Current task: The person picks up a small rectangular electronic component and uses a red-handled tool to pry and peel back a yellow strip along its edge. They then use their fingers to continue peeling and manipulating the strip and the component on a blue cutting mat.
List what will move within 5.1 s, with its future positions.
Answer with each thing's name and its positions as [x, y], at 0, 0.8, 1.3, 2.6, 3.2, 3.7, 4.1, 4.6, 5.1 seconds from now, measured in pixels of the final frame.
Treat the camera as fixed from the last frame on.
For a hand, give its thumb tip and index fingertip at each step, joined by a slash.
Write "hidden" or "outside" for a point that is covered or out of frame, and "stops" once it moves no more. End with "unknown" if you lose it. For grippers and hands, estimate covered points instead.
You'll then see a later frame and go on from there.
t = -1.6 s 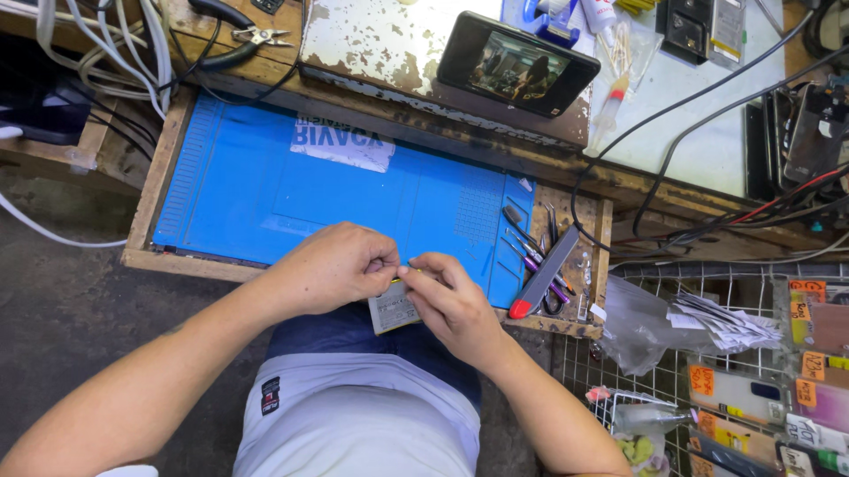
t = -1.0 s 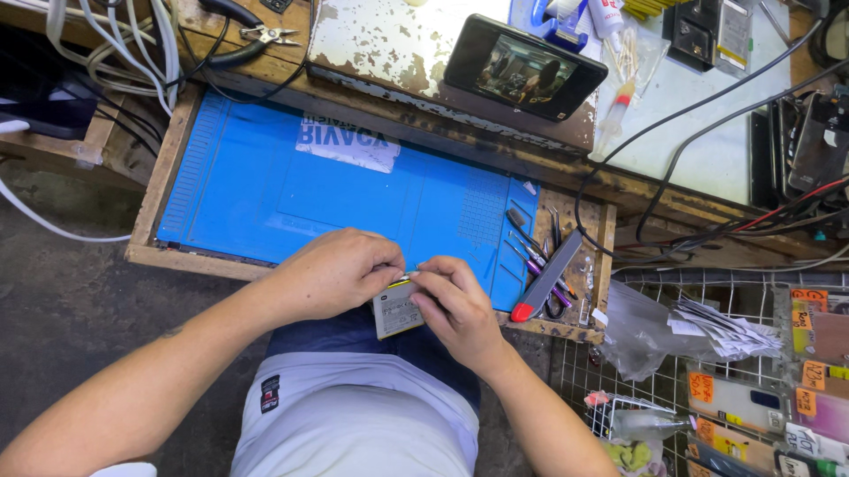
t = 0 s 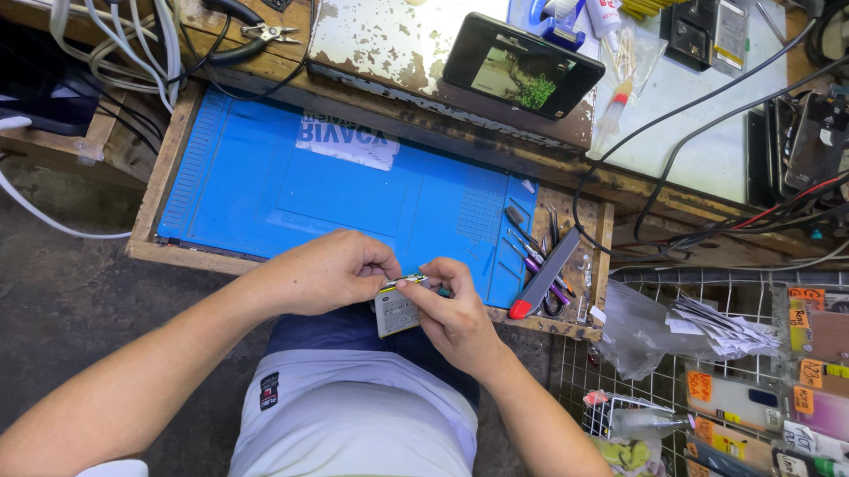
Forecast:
grey phone battery with yellow edge: [397, 309] [397, 315] [404, 301] [386, 282] [397, 265] stops
left hand: [387, 285]/[397, 285] [387, 290]/[400, 290] [396, 269]/[403, 261] [392, 271]/[408, 252] [398, 258]/[391, 239] [412, 269]/[407, 262] [405, 276]/[398, 271] stops
right hand: [424, 305]/[400, 285] [423, 314]/[399, 294] [426, 295]/[437, 263] [427, 276]/[419, 269] [424, 269]/[422, 258] [422, 275]/[421, 261] [410, 289]/[411, 274] stops

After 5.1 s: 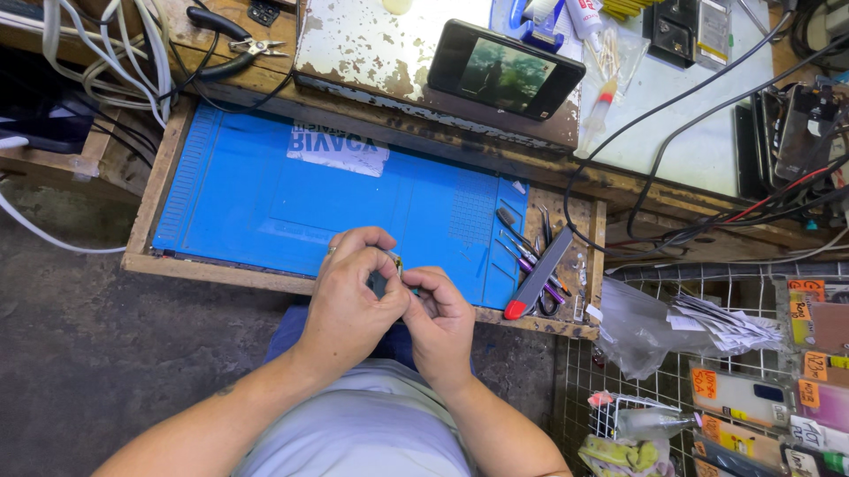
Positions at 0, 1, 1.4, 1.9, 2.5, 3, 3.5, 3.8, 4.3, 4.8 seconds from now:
grey phone battery with yellow edge: [386, 272] [388, 273] [398, 265] [391, 252] [390, 252] [394, 253] [397, 254] [399, 253] [387, 242] [391, 252]
thin white adhesive strip: hidden hidden hidden hidden hidden hidden [421, 249] [426, 245] [451, 239] [449, 212]
left hand: [397, 280]/[387, 279] [400, 263]/[394, 246] [393, 263]/[404, 239] [384, 248]/[391, 229] [388, 247]/[393, 228] [394, 245]/[403, 225] [397, 246]/[408, 226] [399, 245]/[408, 225] [386, 230]/[389, 213] [384, 241]/[382, 201]
right hand: [400, 294]/[402, 280] [414, 276]/[412, 266] [423, 264]/[421, 252] [412, 264]/[417, 252] [408, 260]/[415, 253] [419, 256]/[424, 248] [427, 255]/[432, 249] [437, 251]/[443, 246] [453, 257]/[458, 254] [428, 251]/[441, 224]

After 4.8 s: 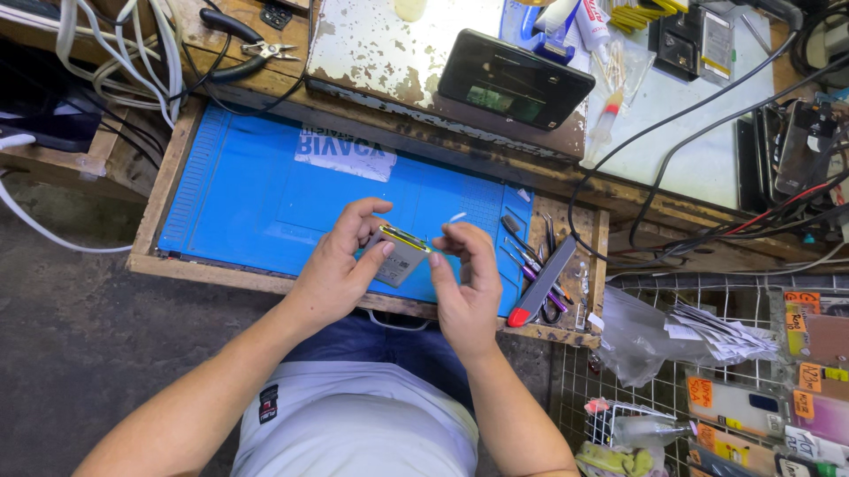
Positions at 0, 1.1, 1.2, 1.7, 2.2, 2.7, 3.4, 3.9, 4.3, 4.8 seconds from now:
thin white adhesive strip: [455, 219] [429, 205] [430, 206] [431, 208] [449, 214] [406, 229] hidden hidden hidden hidden
left hand: [390, 246]/[389, 207] [397, 235]/[393, 217] [397, 234]/[393, 217] [392, 237]/[394, 222] [388, 238]/[394, 223] [387, 241]/[389, 224] [396, 244]/[395, 247] stops
right hand: [433, 257]/[447, 230] [415, 246]/[426, 220] [414, 245]/[425, 221] [415, 247]/[427, 223] [433, 245]/[444, 229] [423, 262]/[420, 246] [419, 265]/[412, 245] [413, 263]/[419, 248] stops

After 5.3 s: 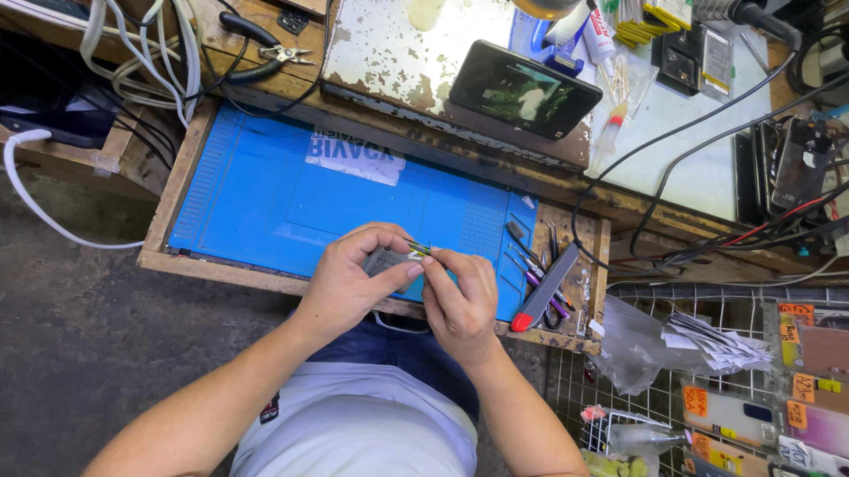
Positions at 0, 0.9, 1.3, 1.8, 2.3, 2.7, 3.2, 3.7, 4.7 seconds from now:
thin white adhesive strip: hidden hidden hidden [434, 227] [423, 216] [424, 215] [417, 215] [431, 212] [440, 251]
left hand: [415, 268]/[408, 254] [408, 262]/[410, 262] [401, 269]/[399, 244] [391, 251]/[396, 242] [399, 247]/[393, 238] [401, 250]/[388, 228] [401, 250]/[390, 228] [402, 253]/[390, 228] [400, 257]/[392, 234]
right hand: [426, 275]/[426, 257] [418, 274]/[424, 260] [421, 270]/[422, 269] [427, 257]/[439, 235] [416, 248]/[429, 223] [417, 247]/[428, 223] [420, 243]/[424, 224] [424, 245]/[436, 220] [447, 261]/[451, 258]

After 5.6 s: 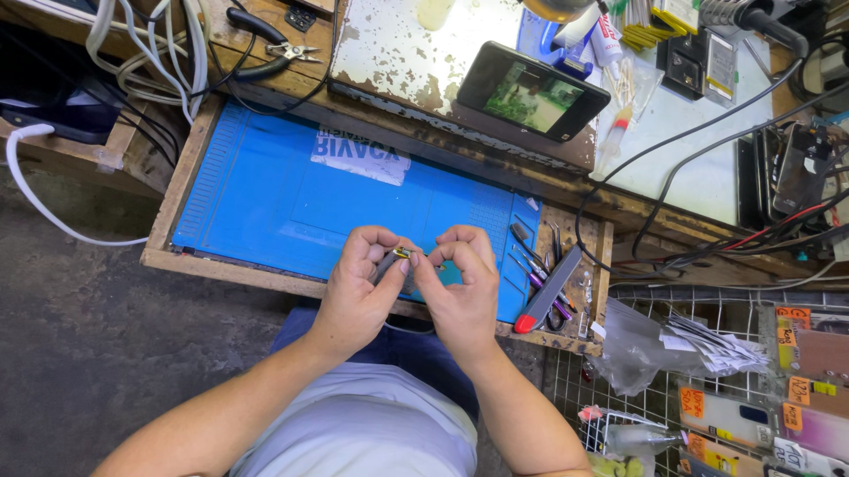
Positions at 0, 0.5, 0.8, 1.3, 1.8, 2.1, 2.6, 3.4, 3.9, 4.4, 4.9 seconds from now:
grey phone battery with yellow edge: [391, 262] [391, 261] [392, 261] [395, 259] [406, 268] [407, 268] [409, 270] [414, 266] [417, 267] [414, 269] [414, 262]
left hand: [405, 264]/[399, 242] [406, 264]/[400, 241] [406, 266]/[400, 241] [404, 259]/[400, 239] [399, 245]/[393, 234] [400, 248]/[392, 236] [401, 250]/[391, 240] [404, 242]/[409, 231] [417, 251]/[412, 232] [411, 242]/[410, 231] [426, 277]/[409, 232]
right hand: [413, 258]/[431, 266] [413, 258]/[432, 265] [414, 254]/[433, 263] [412, 253]/[432, 262] [421, 260]/[430, 262] [422, 259]/[435, 261] [424, 258]/[443, 254] [435, 255]/[432, 250] [432, 259]/[433, 252] [433, 262]/[434, 255] [442, 256]/[443, 250]

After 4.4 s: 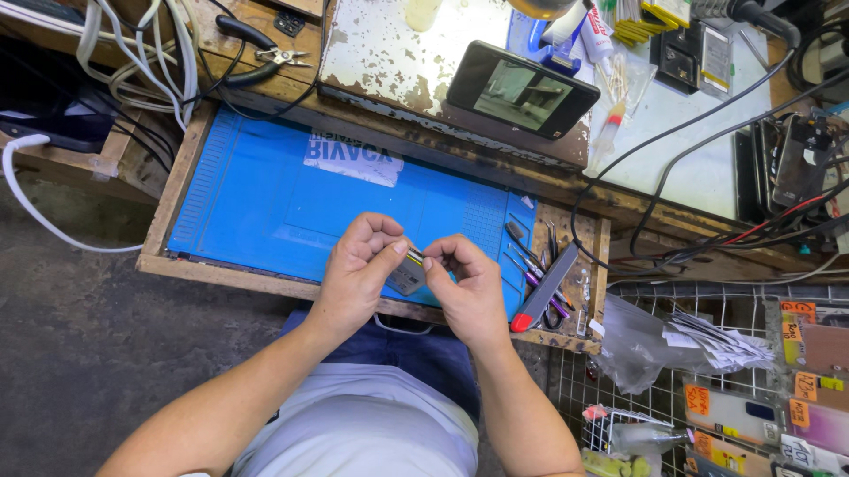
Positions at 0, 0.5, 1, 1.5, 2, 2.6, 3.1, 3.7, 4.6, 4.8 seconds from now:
grey phone battery with yellow edge: [406, 270] [406, 263] [420, 264] [416, 264] [431, 292] [410, 314] [408, 311] [420, 319] [423, 326] [422, 328]
left hand: [402, 244]/[401, 233] [417, 278]/[399, 233] [424, 289]/[417, 240] [430, 295]/[407, 227] [416, 312]/[445, 258] [392, 330]/[430, 295] [385, 329]/[432, 298] [402, 326]/[435, 292] [405, 331]/[437, 298] [403, 333]/[435, 301]
right hand: [425, 263]/[426, 256] [434, 257]/[435, 251] [440, 258]/[436, 252] [441, 259]/[437, 251] [471, 291]/[466, 274] [419, 354]/[421, 323] [410, 358]/[419, 322] [441, 319]/[434, 318] [439, 319]/[436, 325] [439, 319]/[436, 326]

